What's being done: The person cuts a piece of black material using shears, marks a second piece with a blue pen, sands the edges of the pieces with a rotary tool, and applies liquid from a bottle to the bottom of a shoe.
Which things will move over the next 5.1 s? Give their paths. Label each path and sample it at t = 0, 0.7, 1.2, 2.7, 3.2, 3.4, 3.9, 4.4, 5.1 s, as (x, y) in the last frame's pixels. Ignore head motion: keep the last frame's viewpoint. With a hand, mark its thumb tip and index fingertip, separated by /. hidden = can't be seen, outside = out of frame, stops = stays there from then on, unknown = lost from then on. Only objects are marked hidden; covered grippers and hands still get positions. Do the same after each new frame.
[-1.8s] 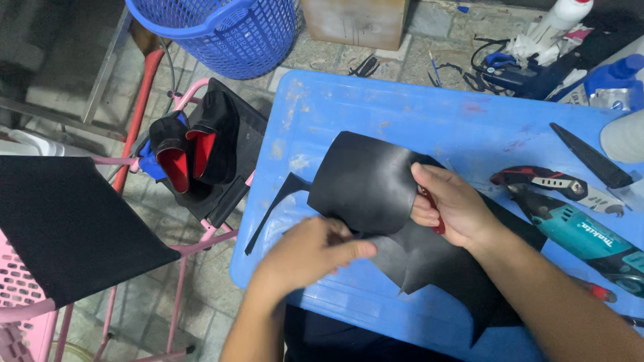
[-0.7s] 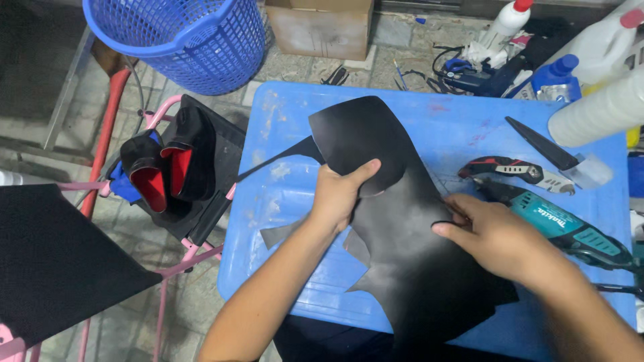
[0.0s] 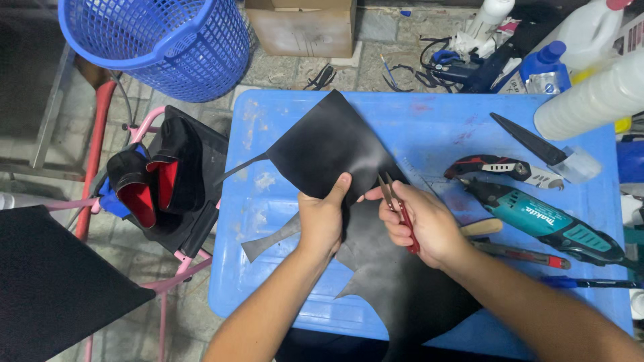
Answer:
rounded black sole piece: (328, 146) (333, 152) (332, 151) (332, 152) (339, 156) (339, 156) (345, 161) (347, 162) (354, 167)
red thread snips: (399, 209) (399, 200) (398, 194) (399, 188) (404, 190) (402, 188) (407, 188) (407, 187) (408, 181)
left hand: (347, 175)/(344, 164) (357, 179)/(361, 179) (356, 179)/(359, 176) (355, 183)/(355, 171) (360, 187)/(360, 174) (360, 188)/(359, 173) (366, 190)/(364, 176) (367, 193)/(368, 180) (370, 197)/(371, 182)
right hand: (398, 184)/(371, 199) (394, 167)/(393, 188) (394, 167)/(394, 192) (392, 163)/(392, 182) (395, 161)/(389, 181) (395, 158)/(391, 180) (398, 155)/(390, 172) (398, 152)/(388, 171) (402, 148)/(392, 166)

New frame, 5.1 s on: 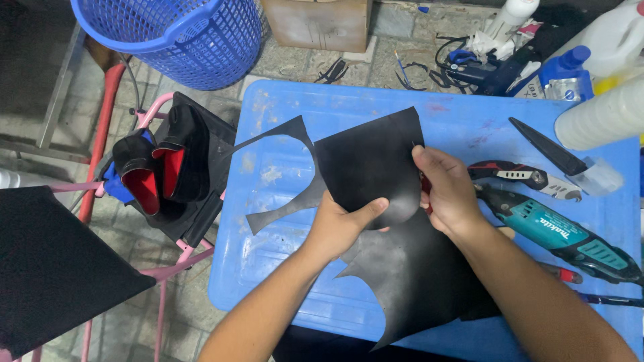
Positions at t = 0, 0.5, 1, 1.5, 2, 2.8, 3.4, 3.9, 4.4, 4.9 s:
rounded black sole piece: (369, 167) (373, 173) (373, 172) (376, 187) (377, 188) (376, 210) (378, 219) (383, 232) (381, 232) (378, 242)
red thread snips: (425, 185) (423, 187) (422, 183) (422, 186) hidden hidden (394, 183) hidden hidden hidden
left hand: (384, 199)/(386, 183) (384, 205)/(386, 189) (383, 204)/(381, 178) (370, 188)/(370, 176) (371, 190)/(370, 177) (370, 180)/(363, 161) (357, 180)/(359, 172) (372, 189)/(370, 181) (371, 190)/(366, 182) (373, 196)/(370, 189)
right hand: (420, 150)/(409, 168) (419, 150)/(408, 167) (422, 152)/(412, 170) (415, 152)/(407, 167) (415, 155)/(401, 164) (389, 175)/(378, 184) (410, 196)/(389, 197) (388, 190)/(385, 201) (386, 191)/(383, 192) (380, 195)/(371, 187)

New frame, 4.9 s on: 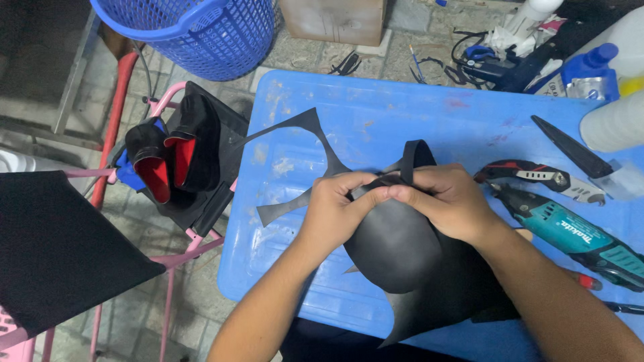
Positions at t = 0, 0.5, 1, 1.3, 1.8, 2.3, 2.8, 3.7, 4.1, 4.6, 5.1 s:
rounded black sole piece: (392, 239) (393, 245) (385, 250) (384, 254) (369, 268) (366, 274) (379, 181) (503, 178) (460, 200) (462, 263) (462, 263)
large jagged black sheet: (448, 290) (448, 290) (448, 290) (448, 290) (448, 290) (448, 290) (448, 290) (463, 324) (311, 271) hidden outside
red thread snips: hidden (396, 183) (390, 187) (390, 188) (397, 187) (405, 186) (461, 192) (595, 205) (541, 198) (519, 256) outside
left hand: (389, 193)/(386, 184) (392, 198)/(390, 190) (389, 203)/(385, 199) (391, 205)/(387, 201) (386, 216)/(385, 209) (386, 223)/(382, 218) (332, 154)/(338, 152) (381, 217)/(366, 188) (209, 203)/(201, 198) (364, 200)/(354, 136) outside
right hand: (396, 191)/(387, 183) (395, 196)/(385, 182) (391, 200)/(387, 188) (390, 201)/(388, 188) (394, 204)/(384, 196) (402, 193)/(394, 191) (431, 183)/(419, 164) (566, 202)/(573, 194) (517, 195)/(523, 185) (530, 285)/(470, 227) outside

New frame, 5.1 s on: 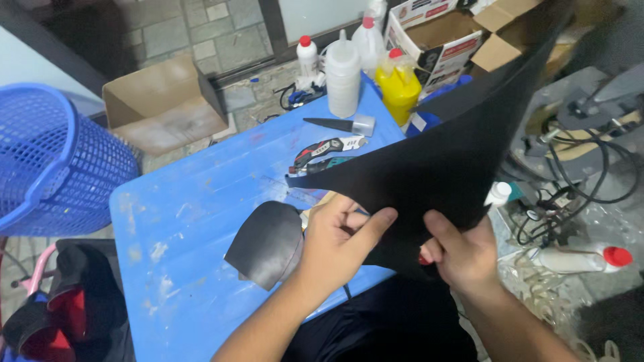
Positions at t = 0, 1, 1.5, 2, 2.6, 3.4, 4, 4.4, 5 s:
rounded black sole piece: (264, 241) (274, 245) (241, 265) (209, 267) (209, 267) (209, 267) (215, 263) (204, 267) (206, 263)
large jagged black sheet: (443, 166) (500, 139) hidden hidden hidden hidden hidden hidden hidden
red thread snips: (427, 255) hidden hidden hidden (282, 204) (249, 192) (273, 195) stops
blue pen: (415, 201) (415, 201) (415, 201) (415, 201) (415, 201) (415, 201) (415, 201) (415, 201) (413, 217)
slim red and metal box cutter: (358, 204) (358, 204) (358, 204) (358, 204) (358, 204) (358, 204) (352, 210) (349, 215) (336, 230)
left hand: (387, 216)/(380, 210) (294, 260)/(241, 213) (226, 249)/(203, 245) (334, 356)/(332, 333) (323, 275)/(317, 268) (339, 293)/(338, 287) (226, 293)/(192, 230) (190, 246)/(184, 231) (189, 237)/(178, 219)
right hand: (431, 211)/(433, 194) (507, 190)/(548, 157) unknown

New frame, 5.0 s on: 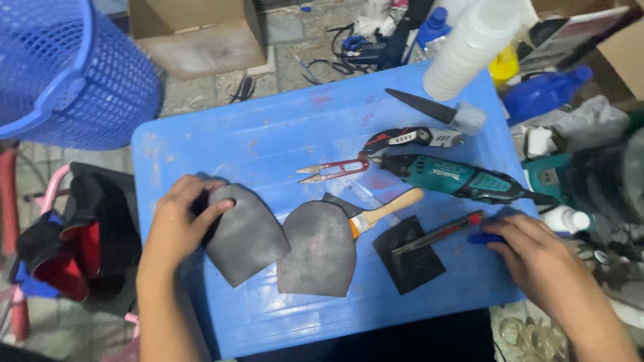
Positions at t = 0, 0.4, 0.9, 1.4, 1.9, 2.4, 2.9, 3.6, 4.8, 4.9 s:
rounded black sole piece: (245, 235) (239, 236) (227, 242) (189, 265) (189, 265) (208, 249) (214, 249) (217, 249) (223, 242) (223, 242)
blue pen: (493, 238) (420, 209) (273, 197) (246, 203) (272, 198) (260, 220) (259, 220) (265, 211) (269, 181) (269, 177)
left hand: (231, 204)/(221, 181) (225, 222)/(216, 189) (218, 208)/(210, 194) (196, 219)/(171, 177) (234, 214)/(227, 212) (211, 225)/(181, 206) (213, 227)/(189, 209) (212, 216)/(188, 205) (230, 205)/(226, 173) (230, 203)/(227, 172)
right hand: (493, 249)/(491, 227) (408, 214)/(416, 194) (263, 182)/(259, 202) (250, 198)/(266, 222) (256, 205)/(251, 201) (246, 235)/(239, 225) (243, 237)/(243, 230) (244, 224)/(243, 215) (251, 189)/(256, 188) (250, 187)/(255, 187)

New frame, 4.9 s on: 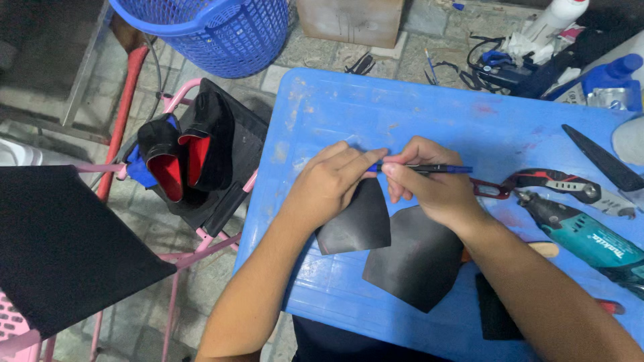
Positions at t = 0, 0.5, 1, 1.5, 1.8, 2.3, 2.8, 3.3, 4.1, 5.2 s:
blue pen: (421, 168) (437, 150) (435, 159) stops
slim red and metal box cutter: (609, 307) (609, 307) (553, 312) (593, 308) (612, 324) (604, 321) stops
black sandpaper square: (496, 312) (496, 312) (496, 312) (509, 298) (486, 287) (454, 217) (459, 222) (474, 218) (479, 219) (477, 223)
left hand: (369, 178)/(384, 148) (393, 173)/(399, 149) (399, 173)/(405, 143) (522, 336)/(498, 263) (519, 303)/(498, 269) (484, 256)/(483, 240) (471, 243)/(466, 234) (506, 258)/(500, 247) (492, 246)/(490, 234) (495, 248)/(493, 242)
right hand: (390, 169)/(394, 170) (417, 174)/(412, 148) (549, 329)/(549, 298) (574, 318)/(590, 297) (532, 319)/(540, 283) (462, 271)/(474, 239) (464, 269)/(486, 246) (472, 268)/(502, 247) (479, 265)/(509, 242) (480, 267)/(498, 256)

